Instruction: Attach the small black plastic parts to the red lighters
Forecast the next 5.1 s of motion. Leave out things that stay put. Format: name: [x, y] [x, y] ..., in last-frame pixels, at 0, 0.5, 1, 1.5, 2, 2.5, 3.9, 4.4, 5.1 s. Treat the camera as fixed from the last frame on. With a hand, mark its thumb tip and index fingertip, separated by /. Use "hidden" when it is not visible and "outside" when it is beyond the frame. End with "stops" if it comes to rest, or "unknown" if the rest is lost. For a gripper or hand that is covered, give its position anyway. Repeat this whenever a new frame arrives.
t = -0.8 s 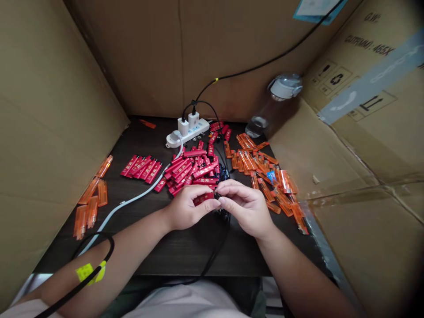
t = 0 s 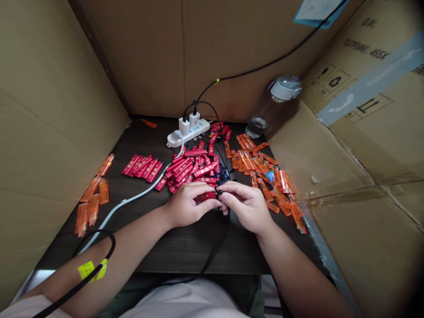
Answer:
red lighter: [206, 196] [208, 195] [211, 202] [214, 209] [203, 196] [146, 158] [154, 172] stops
small black plastic part: [218, 192] [215, 192] [218, 200] [221, 209] [211, 195] hidden hidden hidden hidden
red lighter: hidden hidden hidden hidden hidden hidden [173, 166] [188, 178] [195, 186]
left hand: [220, 202]/[219, 198] [215, 197]/[213, 194] [217, 205]/[211, 206] [222, 214]/[219, 210] [209, 197]/[207, 193] [154, 155]/[149, 157] [184, 164]/[184, 166] [198, 176]/[191, 186] [212, 186]/[210, 188]
right hand: [222, 196]/[216, 192] [217, 197]/[210, 190] [217, 205]/[215, 201] [224, 208]/[222, 201] [225, 195]/[218, 195] [230, 187]/[224, 189] [233, 177]/[232, 177] [225, 190]/[226, 191] [229, 177]/[231, 180]

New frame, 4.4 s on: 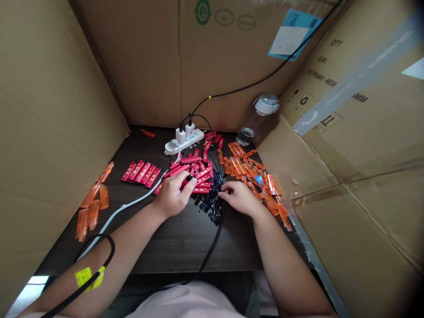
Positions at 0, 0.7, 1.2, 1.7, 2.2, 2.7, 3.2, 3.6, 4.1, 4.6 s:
red lighter: [185, 182] [192, 189] [193, 192] [195, 195] [197, 189] [199, 188] [199, 189] [199, 188] [201, 188] [204, 193]
small black plastic part: hidden [220, 184] [212, 186] [209, 190] [211, 186] [213, 184] [210, 184] [212, 184] [213, 186] [214, 192]
left hand: [194, 180]/[188, 190] [206, 189]/[205, 191] [206, 191]/[207, 190] [207, 195]/[207, 192] [203, 187]/[206, 183] [205, 190]/[207, 182] [207, 188]/[208, 180] [207, 188]/[208, 178] [208, 192]/[210, 183] [210, 199]/[214, 190]
right hand: [219, 193]/[220, 194] [222, 180]/[224, 183] [213, 185]/[213, 187] [211, 188]/[211, 191] [215, 184]/[213, 186] [217, 183]/[214, 184] [211, 186]/[209, 189] [213, 185]/[210, 187] [213, 190]/[212, 193] [217, 202]/[212, 198]

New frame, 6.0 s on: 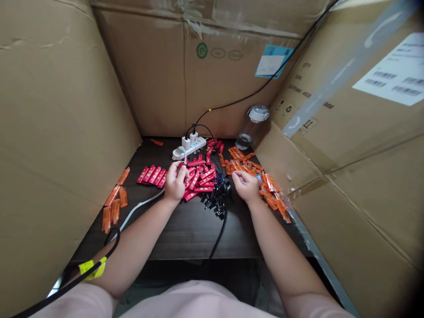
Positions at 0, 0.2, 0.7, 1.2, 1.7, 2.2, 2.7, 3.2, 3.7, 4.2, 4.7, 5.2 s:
red lighter: [180, 169] [179, 170] [187, 174] hidden hidden hidden [193, 177] [200, 181] [200, 181] [200, 182] [200, 182] [195, 180]
left hand: [186, 165]/[186, 165] [184, 165]/[186, 166] [195, 171]/[196, 171] [178, 161]/[180, 163] [181, 163]/[184, 165] [186, 165]/[188, 167] [202, 177]/[204, 173] [207, 183]/[210, 178] [207, 183]/[210, 177] [207, 183]/[209, 177] [206, 183]/[210, 178] [207, 182]/[205, 180]
right hand: [233, 174]/[231, 175] [227, 179]/[226, 180] [216, 198]/[213, 198] [197, 203]/[197, 204] [205, 202]/[204, 202] [201, 199]/[201, 201] [211, 175]/[209, 174] [213, 181]/[208, 178] [211, 182]/[210, 176] [212, 180]/[211, 179] [211, 181]/[208, 180] [208, 185]/[199, 179]

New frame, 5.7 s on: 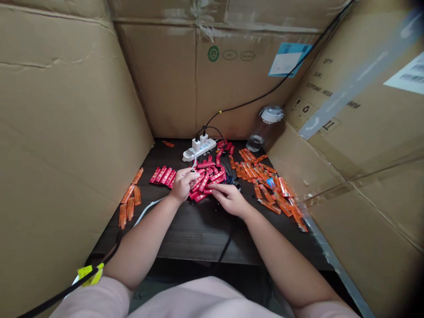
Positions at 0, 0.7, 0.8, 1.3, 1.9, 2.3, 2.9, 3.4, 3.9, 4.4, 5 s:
red lighter: [190, 178] hidden hidden hidden hidden [210, 191] [206, 191] [209, 189] [209, 190] stops
small black plastic part: hidden hidden hidden hidden [230, 175] [222, 180] [217, 179] stops
left hand: [200, 174]/[193, 182] [200, 171]/[194, 181] [199, 171]/[194, 181] [192, 166]/[189, 177] [193, 168]/[189, 177] [212, 177]/[214, 191] [210, 175]/[214, 190] [214, 177]/[215, 188] [215, 178]/[215, 190] stops
right hand: [213, 191]/[207, 188] [194, 203]/[191, 203] [194, 203]/[192, 204] [199, 195]/[195, 196] [231, 174]/[234, 172] [222, 182]/[224, 174] [219, 182]/[219, 177] [217, 184]/[217, 182] [217, 185]/[215, 184] [219, 183]/[216, 183] [218, 187]/[217, 186]

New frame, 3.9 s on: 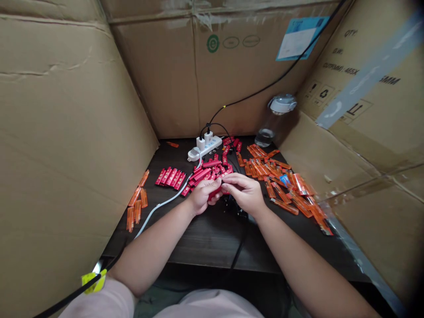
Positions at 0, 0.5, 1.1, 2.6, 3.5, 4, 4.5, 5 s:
red lighter: [215, 191] [216, 192] [215, 193] [214, 193] [207, 184] [198, 176] [181, 174] [181, 177]
left hand: [221, 178]/[222, 190] [222, 177]/[226, 192] [223, 178]/[225, 192] [220, 183]/[218, 195] [209, 174]/[212, 188] [200, 165]/[202, 177] [180, 175]/[181, 176] [191, 172]/[193, 168]
right hand: [223, 185]/[221, 184] [226, 183]/[223, 183] [224, 187]/[224, 187] [219, 195]/[216, 186] [219, 192]/[215, 178] [220, 190]/[217, 175] stops

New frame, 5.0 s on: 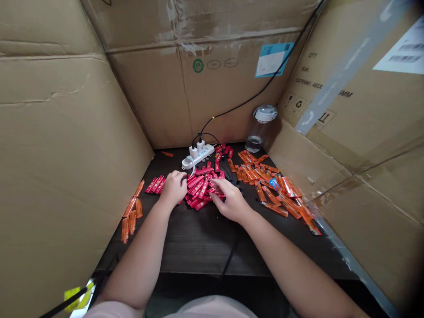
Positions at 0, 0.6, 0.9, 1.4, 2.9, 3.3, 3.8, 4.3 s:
left hand: [185, 180]/[187, 177] [198, 189]/[198, 185] [195, 185]/[196, 182] [196, 181]/[195, 181] [202, 184]/[201, 184] [202, 185]/[202, 184] stops
right hand: [213, 194]/[208, 181] [215, 190]/[212, 183] [231, 182]/[230, 179] [245, 187]/[242, 188] [249, 199]/[246, 197] [246, 189]/[244, 191] [239, 194]/[246, 198] [246, 194]/[248, 198]

